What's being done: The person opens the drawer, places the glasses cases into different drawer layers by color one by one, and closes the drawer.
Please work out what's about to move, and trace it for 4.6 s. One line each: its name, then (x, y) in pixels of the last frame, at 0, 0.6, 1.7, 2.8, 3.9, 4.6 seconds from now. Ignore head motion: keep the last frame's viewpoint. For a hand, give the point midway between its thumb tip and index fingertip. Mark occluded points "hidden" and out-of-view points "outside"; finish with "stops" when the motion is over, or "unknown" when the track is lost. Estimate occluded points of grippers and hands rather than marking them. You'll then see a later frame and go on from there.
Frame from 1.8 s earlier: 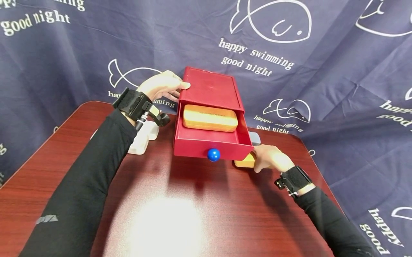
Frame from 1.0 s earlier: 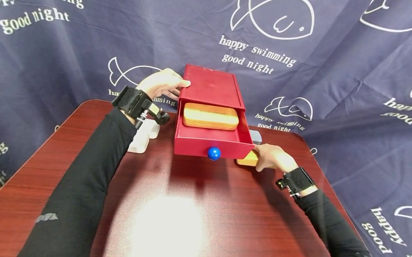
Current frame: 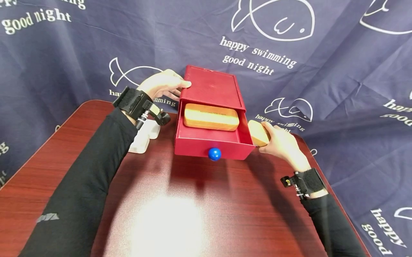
yellow glasses case: (259, 133) (263, 119) (267, 109) (255, 94) (220, 96) (217, 114)
right hand: (260, 136) (263, 123) (262, 110) (245, 95) (215, 102) (209, 117)

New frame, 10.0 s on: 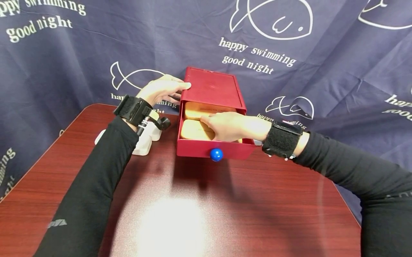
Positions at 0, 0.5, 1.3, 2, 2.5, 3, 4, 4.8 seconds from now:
red drawer with blue knob: (216, 142) (216, 142) (216, 142) (216, 142) (216, 142) (215, 142) (215, 138) (213, 130)
right hand: (206, 135) (207, 136) (204, 132) (204, 125) (203, 151) (206, 156) (207, 149) (203, 139)

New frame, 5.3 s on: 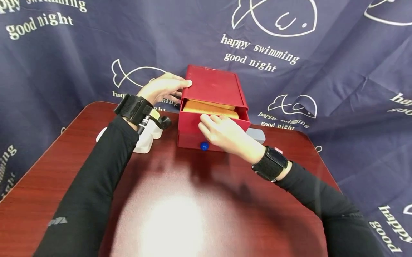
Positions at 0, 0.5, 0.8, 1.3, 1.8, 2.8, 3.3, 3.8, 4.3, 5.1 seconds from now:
red drawer with blue knob: (214, 120) (213, 113) stops
right hand: (202, 124) (204, 114) (203, 112) (203, 111) (203, 115) (202, 135) (200, 133) (200, 132) (198, 131) (198, 137)

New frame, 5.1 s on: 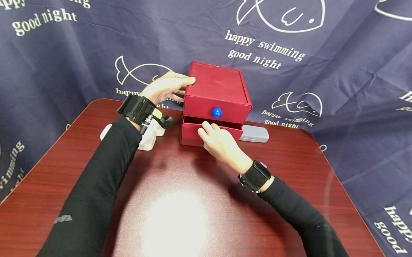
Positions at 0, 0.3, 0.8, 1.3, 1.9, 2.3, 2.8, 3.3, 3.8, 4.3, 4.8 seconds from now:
red drawer with blue knob: (211, 131) (212, 133) (212, 136) (213, 140) (213, 141) (213, 142) stops
right hand: (202, 135) (203, 142) (203, 148) (203, 158) (203, 161) (204, 163) (204, 165) (201, 166) (210, 154) (228, 132) (239, 127)

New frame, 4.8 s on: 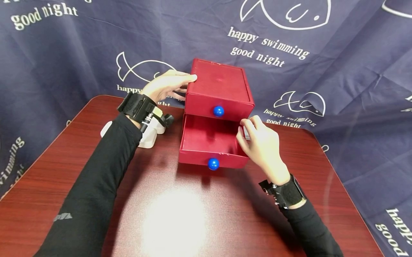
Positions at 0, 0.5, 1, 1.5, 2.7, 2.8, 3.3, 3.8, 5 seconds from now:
right hand: (241, 126) (247, 124) (256, 118) (253, 121) (246, 136) (246, 136) (245, 133) (242, 132) (245, 138)

